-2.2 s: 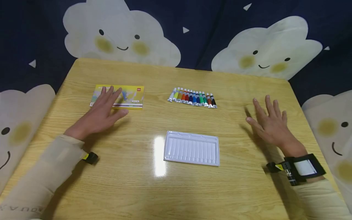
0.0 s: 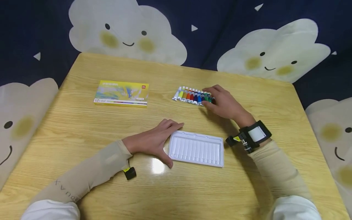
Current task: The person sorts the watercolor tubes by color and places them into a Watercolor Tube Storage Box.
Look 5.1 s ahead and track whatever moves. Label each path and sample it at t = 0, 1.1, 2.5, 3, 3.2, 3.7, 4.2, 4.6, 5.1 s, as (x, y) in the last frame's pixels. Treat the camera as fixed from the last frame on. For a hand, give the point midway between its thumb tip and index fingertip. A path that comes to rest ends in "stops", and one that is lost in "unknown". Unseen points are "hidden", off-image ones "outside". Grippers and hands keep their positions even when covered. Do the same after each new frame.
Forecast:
white watercolor tube: (177, 94) (177, 94) (170, 92) (180, 88) (185, 89) (185, 100) (185, 106) (187, 111) (185, 123)
right hand: (204, 96) (182, 91) (172, 93) (180, 89) (183, 89) (186, 96) (186, 102) (189, 107) (188, 120)

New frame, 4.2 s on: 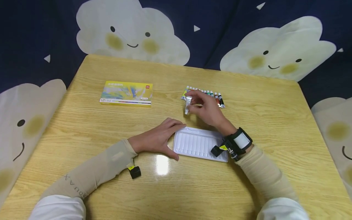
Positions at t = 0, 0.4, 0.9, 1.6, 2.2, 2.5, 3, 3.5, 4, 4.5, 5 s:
white watercolor tube: (188, 105) (190, 110) (188, 122) (182, 136) (182, 137) stops
right hand: (189, 101) (192, 106) (190, 119) (183, 132) (182, 136) stops

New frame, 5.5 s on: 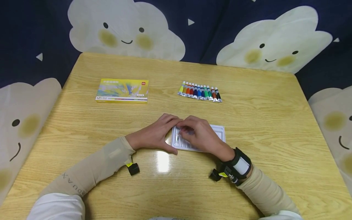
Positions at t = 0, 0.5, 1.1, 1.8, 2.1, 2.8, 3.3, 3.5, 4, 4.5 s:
lemon yellow watercolor tube: (181, 89) (181, 89) (181, 89) (181, 89) (181, 89) (181, 89) (177, 91) (177, 90) (175, 89) (172, 88)
right hand: (180, 129) (184, 124) (191, 112) (192, 92) (188, 88) (183, 88) (180, 90) (179, 90) (176, 90) (173, 88)

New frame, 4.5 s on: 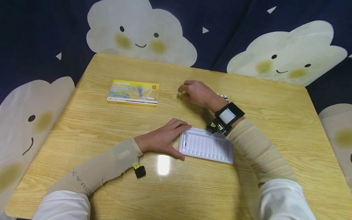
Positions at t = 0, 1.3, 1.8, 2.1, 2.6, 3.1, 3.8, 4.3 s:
lemon yellow watercolor tube: (183, 93) (194, 110) (198, 117) (200, 121) (197, 130) (195, 132) (192, 136) (190, 140)
right hand: (183, 93) (192, 108) (197, 114) (200, 117) (198, 124) (196, 127) (194, 131) (193, 135)

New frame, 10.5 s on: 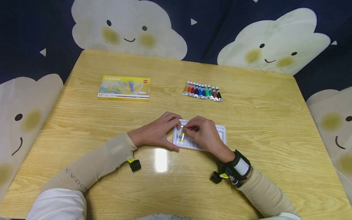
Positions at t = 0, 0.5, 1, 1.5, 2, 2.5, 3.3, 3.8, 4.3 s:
right hand: (186, 129) (185, 128) (186, 128) (191, 122) (196, 116) (201, 102) (191, 89) (186, 90) (186, 90)

